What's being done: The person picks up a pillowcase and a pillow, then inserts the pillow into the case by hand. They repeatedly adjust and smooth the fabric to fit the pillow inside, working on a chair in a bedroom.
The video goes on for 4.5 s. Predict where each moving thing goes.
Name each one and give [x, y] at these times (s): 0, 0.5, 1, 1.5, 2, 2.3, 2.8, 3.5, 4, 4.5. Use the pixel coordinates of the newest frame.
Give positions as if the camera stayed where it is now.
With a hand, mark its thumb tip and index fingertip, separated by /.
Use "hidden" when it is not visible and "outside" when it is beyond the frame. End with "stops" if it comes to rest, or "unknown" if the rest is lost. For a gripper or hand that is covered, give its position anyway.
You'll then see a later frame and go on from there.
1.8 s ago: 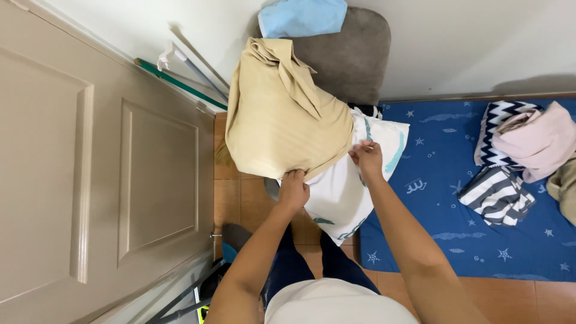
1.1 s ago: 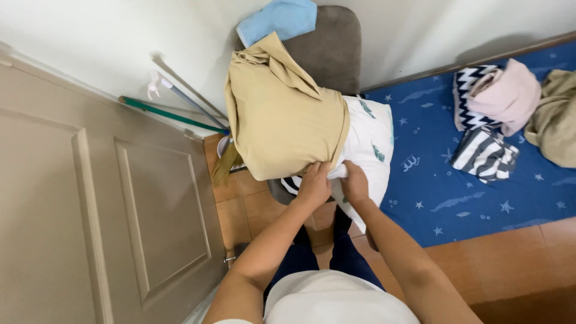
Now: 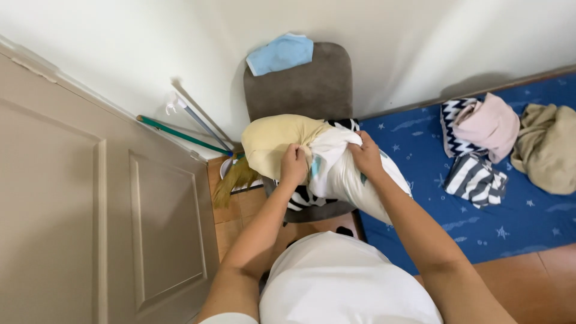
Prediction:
beige pillowcase: [275, 140] [281, 154] [281, 156] [278, 155] [270, 143] [269, 143] [299, 144] [275, 144] stops
white pillow with teal print: [349, 169] [380, 167] [379, 159] [370, 151] [360, 153] [355, 150] [380, 148] [363, 159] [355, 158] [356, 168]
left hand: [304, 148]/[302, 148] [335, 138]/[339, 137] [331, 143]/[329, 136] [327, 140]/[327, 136] [333, 136]/[336, 130] [314, 138]/[318, 125] [275, 127]/[271, 123] [320, 127]/[316, 129] [314, 133]/[314, 133] [331, 135]/[333, 133]
right hand: [349, 143]/[350, 136] [336, 157]/[334, 153] [354, 144]/[350, 137] [346, 164]/[347, 159] [319, 156]/[314, 150] [320, 139]/[315, 146] [357, 135]/[349, 135] [328, 154]/[324, 162] [345, 145]/[354, 119] [325, 161]/[324, 159]

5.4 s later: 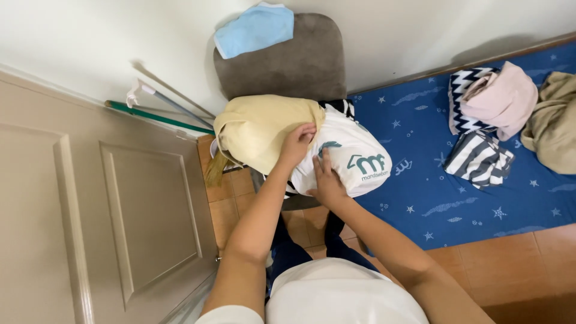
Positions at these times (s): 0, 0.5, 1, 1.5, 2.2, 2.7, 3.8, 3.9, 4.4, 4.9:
beige pillowcase: [263, 130] [264, 129] [250, 147] [258, 143] [262, 136] [264, 141] [256, 147] [258, 145] [257, 139] [233, 154]
white pillow with teal print: [346, 157] [349, 151] [352, 167] [342, 188] [351, 171] [364, 164] [354, 159] [356, 159] [351, 154] [345, 161]
left hand: [310, 134]/[314, 126] [299, 159]/[297, 156] [324, 149]/[325, 142] [321, 147]/[325, 138] [306, 165]/[304, 160] [320, 163]/[320, 157] [322, 165]/[323, 147] [324, 173]/[321, 154] [293, 189]/[292, 188] [302, 157]/[303, 154]
right hand: [308, 195]/[316, 156] [321, 171]/[316, 160] [326, 150]/[328, 147] [332, 140]/[336, 135] [340, 127]/[343, 122] [332, 164]/[335, 153] [323, 210]/[327, 186] [327, 198]/[328, 183] [327, 179]/[326, 174] [315, 169]/[321, 154]

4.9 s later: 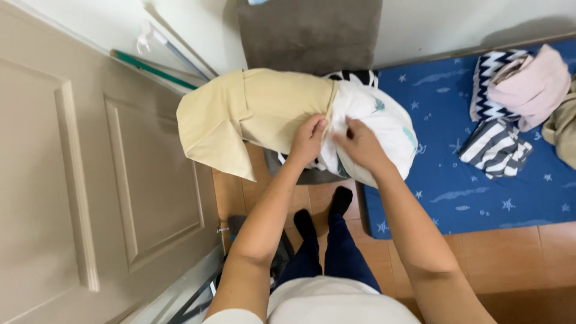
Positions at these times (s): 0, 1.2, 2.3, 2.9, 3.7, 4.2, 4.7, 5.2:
beige pillowcase: [254, 112] [282, 78] [288, 75] [286, 69] [269, 98] [274, 97] [255, 92] [242, 99]
white pillow with teal print: [371, 130] [353, 145] [375, 128] [372, 141] [341, 157] [347, 160] [365, 128] [354, 110]
left hand: [325, 122]/[327, 119] [343, 115]/[347, 113] [313, 139]/[310, 127] [311, 132]/[311, 125] [317, 119]/[317, 118] [321, 126]/[320, 127] [334, 110]/[322, 97] [308, 90]/[312, 93]
right hand: [338, 136]/[345, 121] [346, 116]/[344, 107] [351, 119]/[353, 122] [349, 116]/[346, 116] [347, 116]/[347, 116] [329, 152]/[361, 133] [337, 111]/[348, 95] [318, 117]/[325, 87]

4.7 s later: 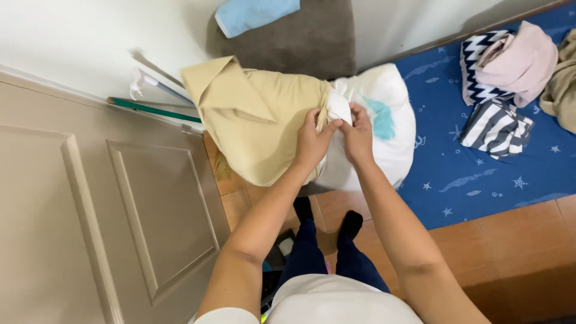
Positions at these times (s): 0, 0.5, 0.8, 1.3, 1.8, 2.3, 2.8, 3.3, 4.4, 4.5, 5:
beige pillowcase: [257, 117] [245, 125] [243, 107] [249, 113] [248, 113] [250, 113] [262, 104] [262, 102] [269, 109] [270, 107] [266, 113]
white pillow with teal print: [369, 131] [355, 117] [351, 129] [346, 127] [348, 134] [346, 128] [354, 126] [360, 113] [364, 94] [362, 92] [359, 140]
left hand: [336, 120]/[321, 110] [306, 105]/[310, 107] [314, 74]/[319, 76] [326, 112]/[326, 101] [319, 97]/[309, 97] [315, 84]/[315, 84] [333, 102]/[335, 83] [326, 108]/[330, 79] [332, 139]/[330, 136] [334, 137]/[332, 133] [339, 122]/[341, 110]
right hand: [339, 120]/[346, 103] [321, 129]/[322, 99] [305, 139]/[296, 130] [344, 114]/[353, 88] [331, 126]/[329, 117] [331, 122]/[319, 95] [337, 94]/[335, 84] [320, 128]/[343, 93] [349, 137]/[353, 117] [358, 124]/[353, 114] [347, 122]/[342, 114]

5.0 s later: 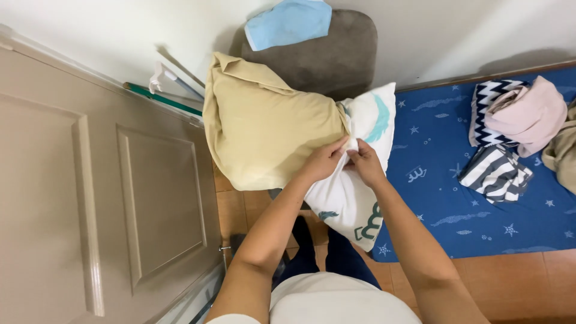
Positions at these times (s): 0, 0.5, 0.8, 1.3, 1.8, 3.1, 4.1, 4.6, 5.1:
beige pillowcase: [272, 126] [279, 134] [274, 139] [274, 143] [270, 140] [256, 158] [257, 136] [257, 134] [260, 126]
white pillow with teal print: [358, 167] [359, 175] [355, 177] [357, 175] [358, 159] [359, 178] [354, 154] [351, 148] [355, 141]
left hand: [342, 148]/[346, 136] [342, 179]/[353, 167] [324, 183]/[324, 172] [315, 178]/[312, 174] [320, 171]/[322, 162] [310, 135]/[311, 130] [315, 114]/[317, 111] [327, 111]/[330, 113] [321, 112]/[320, 96]
right hand: [350, 148]/[346, 139] [350, 162]/[343, 155] [344, 149]/[335, 153] [354, 146]/[348, 146] [335, 194]/[338, 179] [346, 151]/[348, 139] [317, 147]/[314, 137] [305, 147]/[303, 139] [333, 159]/[334, 141]

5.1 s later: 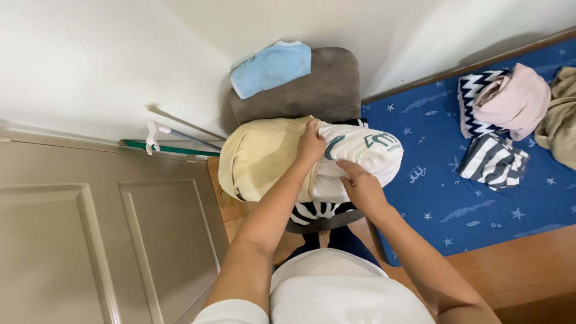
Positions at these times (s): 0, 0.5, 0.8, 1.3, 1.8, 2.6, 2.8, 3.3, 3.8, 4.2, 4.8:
beige pillowcase: [265, 157] [270, 152] [271, 153] [273, 157] [279, 168] [265, 180] [269, 174] [271, 167] [260, 160] stops
white pillow with teal print: [358, 160] [359, 148] [362, 149] [361, 143] [375, 160] [362, 183] [362, 173] [356, 171] [350, 174] [348, 173] [336, 182]
left hand: [319, 134]/[316, 119] [315, 157]/[313, 155] [320, 167]/[318, 166] [324, 161]/[322, 161] [342, 156]/[339, 154] [331, 167]/[330, 166] [329, 157]/[328, 156] [346, 151]/[345, 146] [328, 133]/[331, 130] [316, 147]/[312, 144] [314, 142]/[307, 135]
right hand: [341, 180]/[338, 163] [328, 152]/[329, 144] [344, 162]/[342, 158] [345, 172]/[344, 160] [353, 170]/[350, 165] [346, 180]/[349, 175] [344, 169]/[347, 164] [336, 151]/[328, 151] [334, 166]/[332, 164] [330, 173]/[330, 168] [340, 154]/[337, 148]

